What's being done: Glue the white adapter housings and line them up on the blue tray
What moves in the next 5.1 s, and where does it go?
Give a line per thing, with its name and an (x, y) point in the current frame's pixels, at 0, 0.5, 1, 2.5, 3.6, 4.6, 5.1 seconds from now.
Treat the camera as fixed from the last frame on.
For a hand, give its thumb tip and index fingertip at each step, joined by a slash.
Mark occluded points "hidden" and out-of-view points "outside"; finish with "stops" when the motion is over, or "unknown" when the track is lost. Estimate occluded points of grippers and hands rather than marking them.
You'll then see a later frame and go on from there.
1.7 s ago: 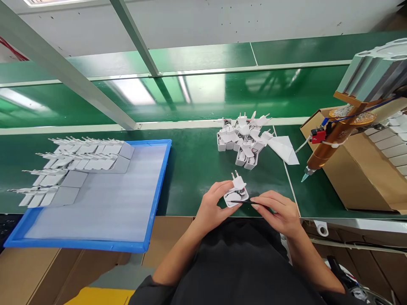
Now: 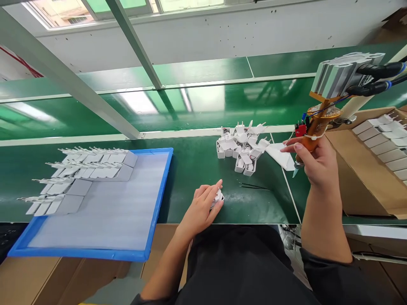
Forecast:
white plug adapter: (218, 198) (217, 200) (185, 169) (184, 172) stops
white plug adapter: hidden hidden hidden (224, 187) (231, 198) (237, 200) (240, 201)
orange pneumatic glue dispenser: (320, 120) (322, 125) (329, 129) (320, 135) (256, 143) (256, 142) (260, 142)
left hand: (218, 201)/(224, 183) (223, 202)/(221, 192) (190, 169)/(179, 158) (216, 182)/(218, 180) (238, 201)/(235, 189) (244, 203)/(244, 190) (251, 200)/(244, 184)
right hand: (294, 144)/(295, 138) (295, 149)/(296, 149) (298, 155)/(298, 154) (291, 161)/(291, 160) (224, 168)/(242, 171) (214, 176)/(236, 174) (222, 176)/(238, 175)

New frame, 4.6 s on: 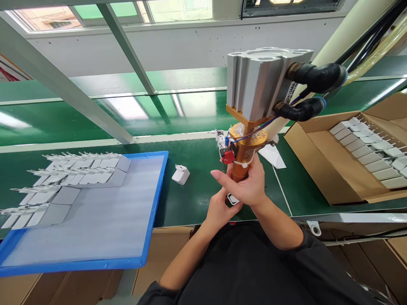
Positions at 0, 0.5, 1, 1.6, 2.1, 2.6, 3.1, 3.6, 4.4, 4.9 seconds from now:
white plug adapter: (233, 199) (235, 200) (224, 196) (227, 197) (228, 194) (224, 193) (226, 191) (223, 194) (226, 200) (226, 197)
black tweezers: (249, 185) (249, 185) (249, 185) (249, 185) (249, 185) (249, 185) (252, 185) (244, 192) (243, 196) (245, 196)
orange pneumatic glue dispenser: (248, 140) (252, 140) (277, 134) (281, 134) (283, 134) (295, 129) (311, 109) stops
left hand: (240, 202)/(239, 189) (246, 198)/(239, 183) (229, 197)/(223, 193) (231, 200)/(225, 195) (231, 202)/(229, 188) (228, 200)/(225, 191) (232, 198)/(224, 188) (230, 198)/(221, 187) (231, 207)/(228, 195) (230, 206)/(227, 193)
right hand: (212, 172)/(232, 170) (219, 172)/(233, 171) (243, 161)/(255, 154) (252, 157)/(262, 154) (256, 157)/(266, 157) (270, 162)/(290, 144) (257, 189)/(255, 188) (253, 197)/(244, 192) (254, 198)/(243, 194) (259, 198)/(248, 196)

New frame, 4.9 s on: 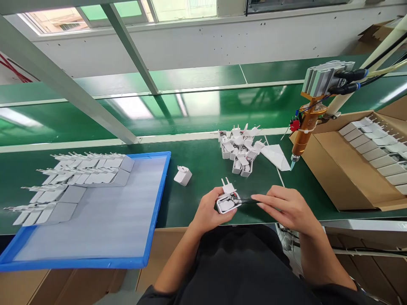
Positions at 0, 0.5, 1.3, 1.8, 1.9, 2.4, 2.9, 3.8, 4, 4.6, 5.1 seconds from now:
white plug adapter: (182, 175) (182, 175) (182, 175) (182, 175) (182, 175) (180, 173) (172, 174) stops
white plug adapter: (228, 200) (222, 199) (211, 193) (212, 196) (214, 194) (191, 176) (182, 176) stops
white plug adapter: hidden hidden hidden hidden hidden hidden (223, 145) (222, 197) (225, 198) (237, 199) (238, 203)
black tweezers: (248, 201) (253, 188) stops
orange pneumatic glue dispenser: (312, 114) (312, 114) (308, 120) (309, 123) (310, 123) (309, 129) (310, 130) (294, 135) (283, 138) (264, 142) (269, 149)
left hand: (233, 209)/(230, 195) (227, 200)/(224, 195) (213, 193)/(217, 180) (216, 196)/(215, 186) (217, 196)/(214, 185) (194, 176)/(187, 167) (225, 156)/(218, 136) (222, 198)/(218, 181) (219, 196)/(221, 192) (239, 208)/(234, 189) (242, 207)/(240, 196)
right hand: (263, 202)/(252, 199) (256, 190)/(252, 188) (291, 152)/(300, 135) (287, 154)/(295, 142) (288, 155)/(296, 143) (290, 158)/(295, 145) (290, 161)/(295, 146) (270, 166)/(272, 155) (258, 167)/(262, 159) (235, 175)/(246, 166) (228, 180)/(250, 173)

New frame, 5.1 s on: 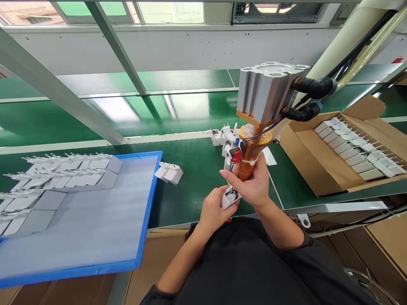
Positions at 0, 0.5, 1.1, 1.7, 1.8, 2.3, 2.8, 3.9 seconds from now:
white plug adapter: (230, 197) (232, 196) (235, 200) (234, 192) (230, 192) (213, 191) (215, 190) (193, 179)
orange pneumatic glue dispenser: (255, 138) (256, 139) (253, 139) (260, 136) (263, 136) (277, 131) (276, 133) (277, 138)
left hand: (235, 201)/(232, 191) (237, 201)/(235, 191) (244, 198)/(241, 186) (241, 196)/(235, 190) (235, 196)/(229, 191) (216, 200)/(215, 189) (213, 191)/(219, 181) (198, 182)/(192, 172)
right hand: (221, 172)/(240, 164) (228, 169)/(240, 165) (214, 175)/(234, 167) (233, 177)/(240, 159) (236, 170)/(246, 158) (245, 162)/(259, 155) (246, 162)/(261, 157) (251, 164)/(265, 162)

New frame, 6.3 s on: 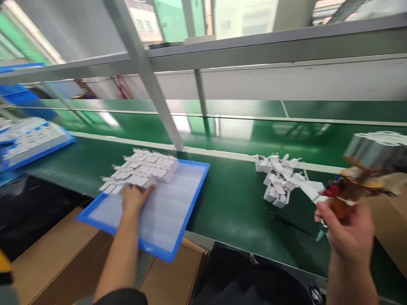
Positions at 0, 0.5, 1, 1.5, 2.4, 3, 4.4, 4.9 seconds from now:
white plug adapter: (261, 164) (261, 164) (257, 159) (247, 218) (262, 228) (266, 227) (262, 223) (249, 216)
orange pneumatic glue dispenser: (356, 186) (359, 183) (367, 190) (363, 186) (312, 170) (316, 170) (329, 168) (344, 171)
left hand: (156, 182)/(144, 189) (224, 170)/(216, 166) (264, 162)/(260, 158) (244, 233)/(252, 211) (268, 235)/(267, 220) (271, 237)/(269, 223) (268, 228)/(264, 219) (252, 225)/(251, 214)
right hand: (315, 203)/(332, 206) (324, 204)/(337, 206) (339, 213)/(349, 217) (329, 213)/(341, 212) (262, 197)/(289, 191) (272, 196)/(290, 192) (285, 197)/(298, 189) (292, 195)/(314, 185)

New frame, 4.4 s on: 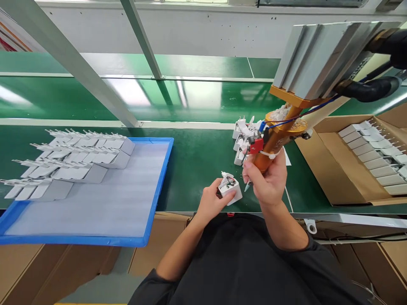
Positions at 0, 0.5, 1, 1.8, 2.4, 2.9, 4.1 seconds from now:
white plug adapter: (230, 189) (218, 186) (217, 183) (213, 187) (193, 166) (183, 156) (183, 156)
white plug adapter: hidden hidden hidden hidden hidden (239, 155) (221, 178)
orange pneumatic glue dispenser: (285, 125) (296, 127) (296, 131) (296, 132) (298, 136) (300, 139) (298, 135)
left hand: (234, 192)/(231, 185) (221, 193)/(220, 184) (220, 182)/(220, 176) (218, 188)/(217, 181) (196, 168)/(191, 155) (231, 161)/(223, 141) (220, 181)/(218, 173)
right hand: (246, 163)/(258, 153) (252, 159)/(271, 145) (258, 158)/(273, 152) (262, 159)/(276, 153) (271, 162)/(281, 159) (279, 164)/(285, 159) (270, 163)/(280, 159)

